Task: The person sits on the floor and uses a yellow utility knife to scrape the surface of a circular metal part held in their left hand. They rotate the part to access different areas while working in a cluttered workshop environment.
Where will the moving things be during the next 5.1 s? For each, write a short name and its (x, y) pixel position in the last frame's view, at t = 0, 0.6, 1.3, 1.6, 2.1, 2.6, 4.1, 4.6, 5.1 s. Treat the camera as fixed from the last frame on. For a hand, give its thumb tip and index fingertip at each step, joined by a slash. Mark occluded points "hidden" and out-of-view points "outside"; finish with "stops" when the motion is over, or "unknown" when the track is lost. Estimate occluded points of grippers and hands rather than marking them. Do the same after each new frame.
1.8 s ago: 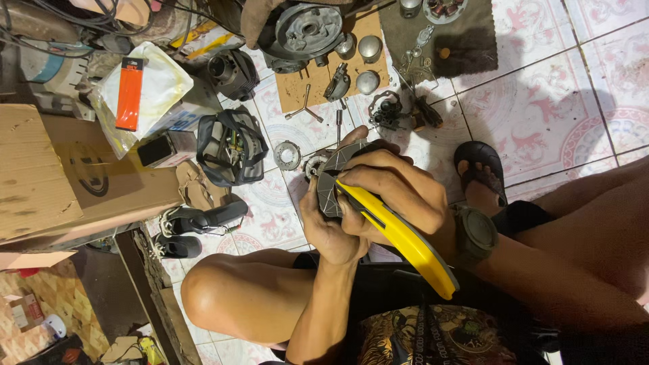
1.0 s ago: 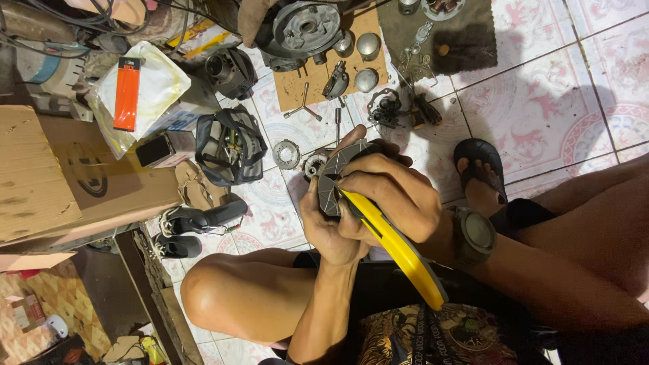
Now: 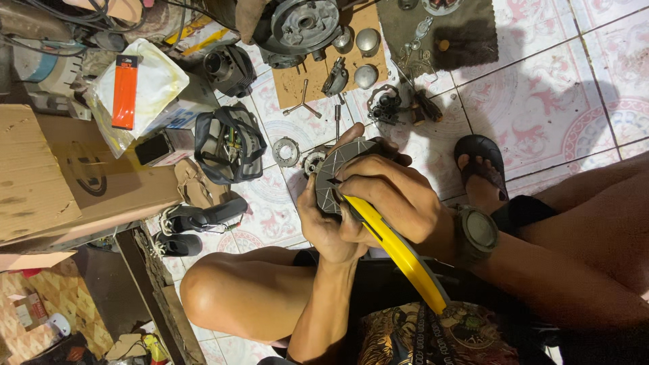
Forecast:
yellow utility knife: (399, 247) (401, 254) (405, 240) (405, 240) (400, 241) (400, 248) (407, 258) stops
left hand: (310, 181)/(334, 142) (306, 183)/(358, 137) (312, 189)/(353, 143) (314, 189)/(355, 143) (314, 186)/(354, 141) (310, 185)/(351, 141) (304, 189)/(359, 141) (307, 189)/(354, 146) (303, 181)/(339, 143)
right hand: (333, 217)/(344, 195) (346, 235)/(336, 202) (344, 224)/(343, 187) (342, 212)/(342, 185) (344, 220)/(339, 186) (334, 214)/(343, 193) (350, 233)/(333, 207) (344, 242)/(342, 208) (338, 224)/(339, 207)

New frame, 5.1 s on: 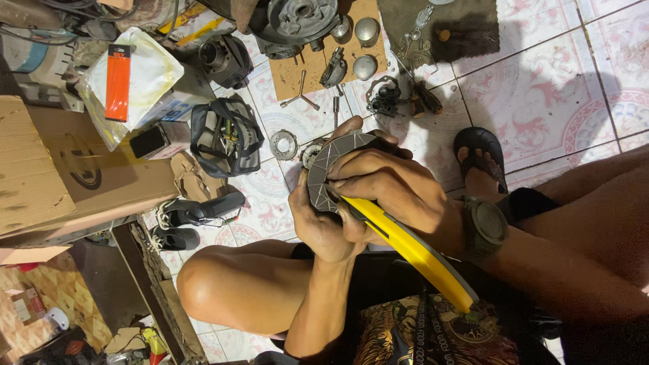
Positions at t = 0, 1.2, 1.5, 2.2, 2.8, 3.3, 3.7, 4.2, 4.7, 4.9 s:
yellow utility knife: (410, 246) (400, 240) (399, 240) (396, 238) (401, 246) (405, 254) (402, 253) (404, 255) stops
left hand: (302, 172)/(340, 133) (311, 168)/(330, 137) (299, 182)/(327, 152) (304, 184)/(336, 135) (306, 190)/(330, 140) (305, 188)/(338, 140) (306, 186)/(343, 142) (300, 191)/(357, 133) (300, 187)/(357, 134) (304, 184)/(348, 141)
right hand: (339, 215)/(340, 198) (338, 206)/(334, 191) (339, 209)/(335, 188) (336, 205)/(334, 183) (335, 214)/(338, 195) (331, 213)/(334, 203) (334, 213)/(335, 201) (351, 231)/(334, 205) (357, 223)/(336, 204) (359, 220)/(336, 201)

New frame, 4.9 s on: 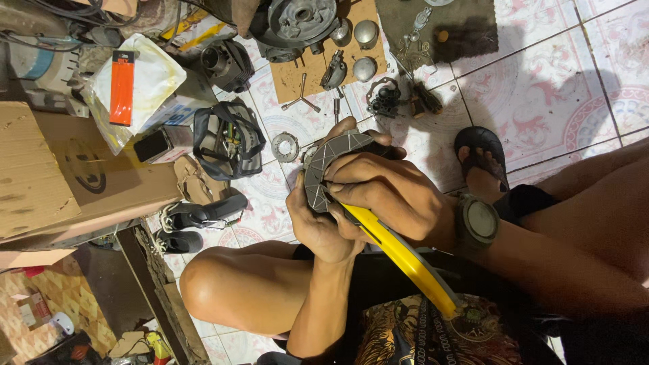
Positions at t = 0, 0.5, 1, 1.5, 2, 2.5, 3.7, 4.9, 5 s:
yellow utility knife: (403, 254) (398, 254) (400, 254) (397, 255) (391, 249) (388, 246) (398, 255) (395, 246) (397, 249)
left hand: (302, 182)/(345, 139) (303, 186)/(338, 146) (307, 184)/(349, 139) (299, 185)/(350, 133) (306, 182)/(346, 138) (303, 185)/(334, 154) (304, 189)/(354, 133) (302, 189)/(340, 133) (310, 189)/(357, 136)
right hand: (356, 215)/(333, 198) (349, 218)/(333, 195) (357, 212)/(334, 196) (354, 217)/(333, 199) (346, 213)/(335, 190) (340, 215)/(335, 188) (337, 221)/(335, 197) (332, 193)/(335, 187) (334, 212)/(339, 189)

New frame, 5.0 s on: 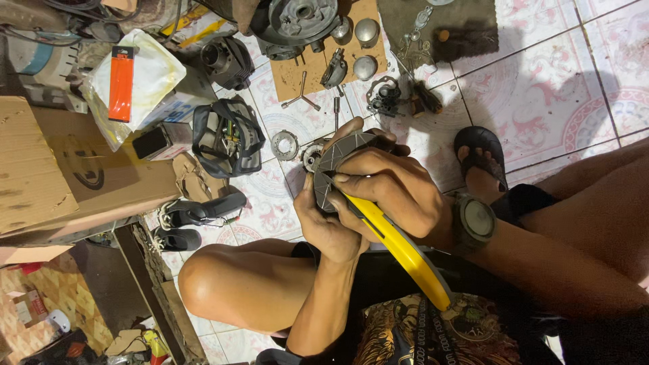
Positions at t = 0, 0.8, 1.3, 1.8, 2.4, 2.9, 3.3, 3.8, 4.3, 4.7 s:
yellow utility knife: (399, 245) (398, 240) (418, 227) (425, 232) (430, 177) (417, 185) (417, 186) (415, 189) (416, 188) (425, 186)
grooved dark metal ring: (347, 172) (349, 173) (346, 176) (344, 179) (350, 192) (348, 194) (347, 193) (347, 193) (351, 193) (353, 193)
left hand: (311, 185)/(359, 133) (311, 189)/(346, 136) (303, 178)/(332, 137) (301, 175)/(345, 135) (307, 174)/(337, 160) (306, 176)/(330, 161) (305, 175)/(331, 159) (306, 176)/(327, 161) (311, 179)/(342, 161) (309, 178)/(340, 159)
right hand: (336, 207)/(341, 185) (330, 192)/(336, 180) (339, 199)/(355, 181) (341, 205)/(354, 188) (366, 192)/(355, 163) (351, 194)/(346, 173) (346, 191)/(343, 172) (347, 191)/(345, 174) (353, 184)/(348, 169) (356, 186)/(347, 164)

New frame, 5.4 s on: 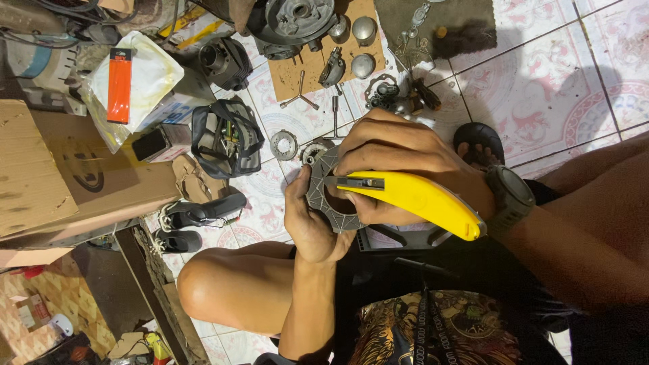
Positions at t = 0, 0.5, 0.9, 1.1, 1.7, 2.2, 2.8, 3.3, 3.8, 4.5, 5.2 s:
yellow utility knife: (409, 194) (407, 185) (417, 175) (413, 190) (408, 197) (408, 205) (405, 211) (404, 216) (406, 209) (401, 214) (401, 214)
left hand: (304, 172)/(330, 156) (308, 174)/(338, 157) (310, 174)/(344, 155) (304, 176)/(325, 161) (305, 177)/(325, 160) (305, 178)/(329, 159) (307, 178)/(329, 158) (305, 178)/(331, 157) (304, 179)/(326, 158) (304, 179)/(328, 155) (306, 180)/(324, 167)
right hand: (343, 193)/(339, 181) (345, 179)/(340, 170) (354, 174)/(345, 154) (350, 190)/(341, 175) (346, 188)/(340, 179) (341, 193)/(342, 182) (344, 196)/(343, 183) (346, 201)/(340, 189) (349, 192)/(339, 185) (346, 199)/(341, 185) (344, 208)/(340, 186)

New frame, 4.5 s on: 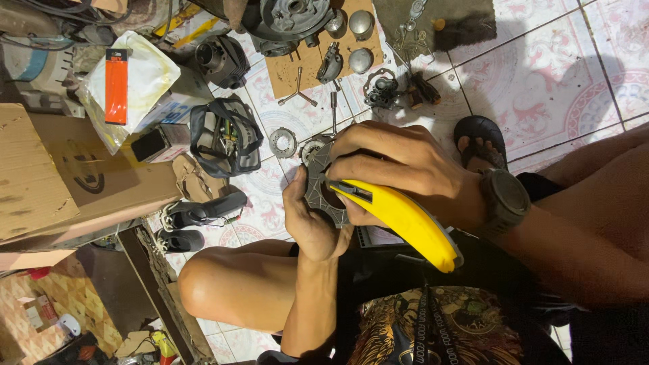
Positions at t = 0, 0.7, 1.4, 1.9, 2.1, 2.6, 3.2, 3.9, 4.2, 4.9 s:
yellow utility knife: (396, 211) (397, 211) (396, 212) (423, 147) (410, 152) (403, 176) (427, 202) (384, 224) (379, 232) (374, 231)
grooved dark metal ring: (343, 186) (344, 186) (343, 185) (349, 184) (345, 178) (351, 177) (343, 162) (337, 159) (338, 160) (343, 160)
left hand: (300, 178)/(324, 153) (302, 178)/(320, 165) (299, 176)/(322, 159) (299, 173)/(357, 143) (298, 174)/(356, 149) (295, 165)/(339, 141) (302, 168)/(339, 121) (276, 155)/(320, 127) (274, 158)/(318, 123) (289, 162)/(332, 135)
right hand: (340, 197)/(335, 184) (339, 206)/(334, 184) (343, 200)/(335, 187) (369, 119)/(366, 91) (363, 133)/(348, 108) (356, 148)/(338, 129) (369, 179)/(352, 146) (339, 222)/(330, 199) (339, 221)/(331, 202) (334, 215)/(327, 193)

